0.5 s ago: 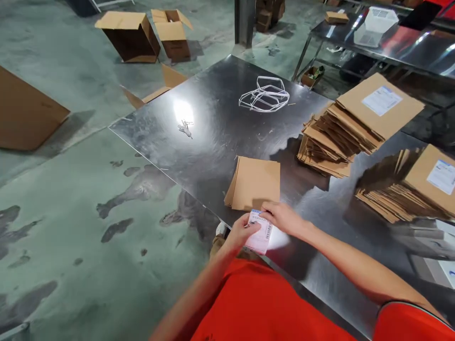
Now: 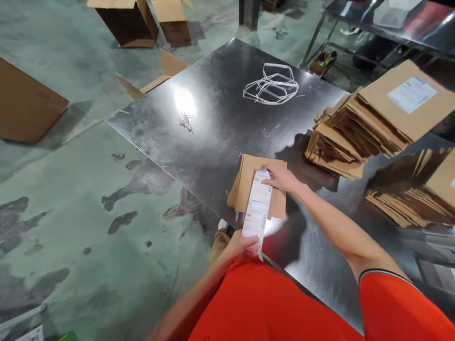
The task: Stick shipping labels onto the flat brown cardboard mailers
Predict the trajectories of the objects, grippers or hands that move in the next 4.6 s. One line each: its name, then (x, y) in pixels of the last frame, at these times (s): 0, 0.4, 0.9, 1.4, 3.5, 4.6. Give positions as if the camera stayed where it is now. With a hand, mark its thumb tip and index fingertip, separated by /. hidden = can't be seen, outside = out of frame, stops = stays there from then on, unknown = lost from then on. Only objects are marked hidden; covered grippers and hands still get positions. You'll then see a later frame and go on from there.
strip of shipping labels: (253, 227) (263, 234) (249, 222) (239, 199) (339, 333) (361, 334)
flat brown cardboard mailer: (262, 187) (262, 187) (262, 186) (264, 193) outside outside
white shipping label: (262, 185) (259, 183) (261, 183) (265, 192) outside outside
left hand: (257, 241)/(260, 236) (250, 235)/(255, 232) (241, 217)/(242, 213) (244, 202)/(244, 201) outside/(322, 315) (351, 333)/(344, 308)
right hand: (264, 181)/(265, 172) (255, 180)/(256, 166) (274, 181)/(283, 171) (272, 202)/(288, 195) (359, 333)/(349, 325) (373, 337)/(370, 339)

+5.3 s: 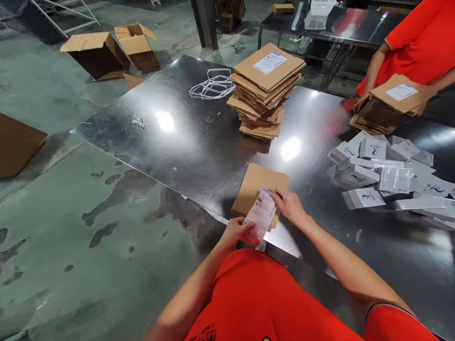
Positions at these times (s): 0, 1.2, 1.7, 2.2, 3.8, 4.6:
strip of shipping labels: (257, 222) (256, 221) (242, 210) (260, 219) (262, 226) (255, 221)
flat brown cardboard mailer: (262, 194) (262, 194) (266, 191) (302, 152) (302, 152) hidden
flat brown cardboard mailer: hidden hidden hidden (263, 192) (263, 192) (305, 152)
white shipping label: (265, 203) (263, 193) (264, 189) (302, 149) (302, 149) hidden
white shipping label: hidden hidden hidden hidden (264, 190) (306, 151)
right hand: (270, 196)/(269, 200) (260, 197)/(258, 185) (292, 200)/(291, 199) (281, 189)/(281, 175) (256, 202)/(254, 190) (303, 158)/(312, 149)

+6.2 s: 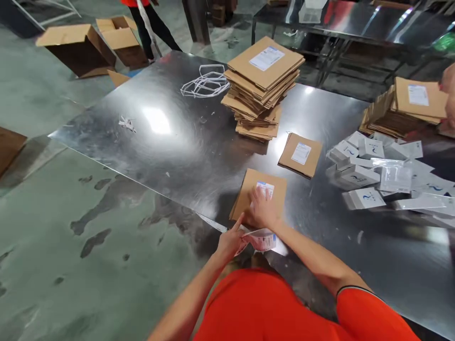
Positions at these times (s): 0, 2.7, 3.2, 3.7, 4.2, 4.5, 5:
strip of shipping labels: hidden (237, 209) (239, 233) (256, 238) (248, 228) (245, 239) (254, 231)
white shipping label: (264, 193) (300, 147) stops

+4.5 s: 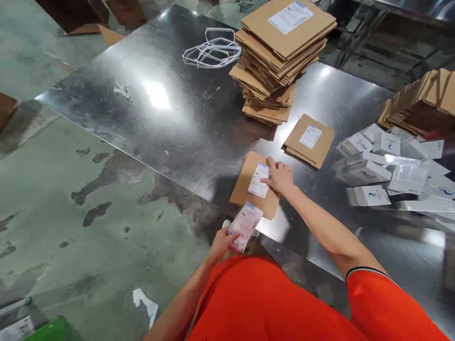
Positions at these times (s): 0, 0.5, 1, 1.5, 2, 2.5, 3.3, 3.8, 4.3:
strip of shipping labels: (244, 225) (253, 219) (242, 203) (252, 216) (255, 217) (253, 217) (250, 217) (245, 204) (259, 216)
flat brown cardboard mailer: (257, 185) (257, 185) (266, 190) (313, 140) (312, 138) (312, 138) (312, 138) (312, 138) hidden
flat brown cardboard mailer: hidden hidden hidden (262, 185) (262, 185) (262, 185) (262, 185) (267, 187) (313, 138)
white shipping label: (260, 180) (262, 178) (264, 188) (311, 137) (312, 134) (312, 134) (312, 134) (312, 134) hidden
white shipping label: hidden hidden hidden hidden hidden (262, 180) (262, 180) (265, 181) (314, 133)
left hand: (240, 235)/(238, 237) (239, 213)/(241, 216) (240, 211)/(243, 210) (254, 221)/(251, 225) (255, 213)/(250, 209) unknown
right hand: (263, 179)/(268, 164) (247, 194)/(245, 180) (281, 196)/(290, 187) (308, 151)/(315, 137) (259, 209)/(262, 215) (266, 177)/(269, 170) (261, 181)/(262, 170) (281, 198)/(285, 197) (291, 170)/(290, 161)

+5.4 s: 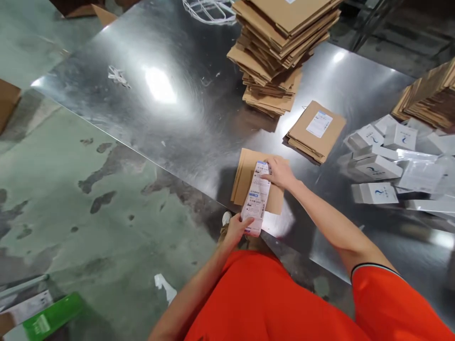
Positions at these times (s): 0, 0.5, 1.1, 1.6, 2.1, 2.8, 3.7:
strip of shipping labels: (253, 213) (255, 216) (253, 206) (243, 202) (257, 212) (246, 213) (252, 209)
flat brown cardboard mailer: (261, 181) (261, 181) (262, 183) (300, 142) (318, 119) stops
white shipping label: (261, 177) (260, 177) (263, 179) (300, 135) (319, 114) stops
white shipping label: hidden hidden hidden hidden hidden (261, 178) (319, 115)
left hand: (254, 217)/(251, 216) (244, 222)/(246, 223) (240, 211)/(245, 213) (243, 210)/(243, 212) (254, 225)/(253, 216) (244, 221)/(242, 219) (242, 214)/(243, 218)
right hand: (262, 176)/(264, 165) (253, 180)/(256, 166) (270, 189)/(275, 176) (325, 152)/(323, 156) (263, 198)/(265, 196) (263, 175)/(267, 167) (276, 177)/(282, 169)

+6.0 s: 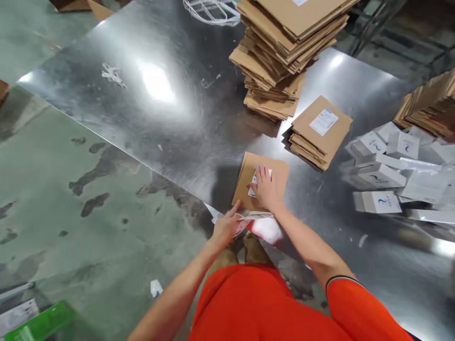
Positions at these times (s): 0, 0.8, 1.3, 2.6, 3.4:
strip of shipping labels: (249, 219) (236, 207) (253, 224) (254, 244) (251, 213)
flat brown cardboard mailer: (262, 184) (267, 189) (327, 125) stops
white shipping label: (259, 183) (264, 184) (328, 121) stops
left hand: (241, 219)/(243, 221) (234, 214)/(236, 216) (253, 230)/(252, 233) (248, 251)/(249, 254) (243, 216)/(249, 215)
right hand: (249, 187)/(252, 172) (286, 194)/(291, 190) (286, 181)/(287, 162) (267, 180)/(271, 160) (284, 196)/(286, 195)

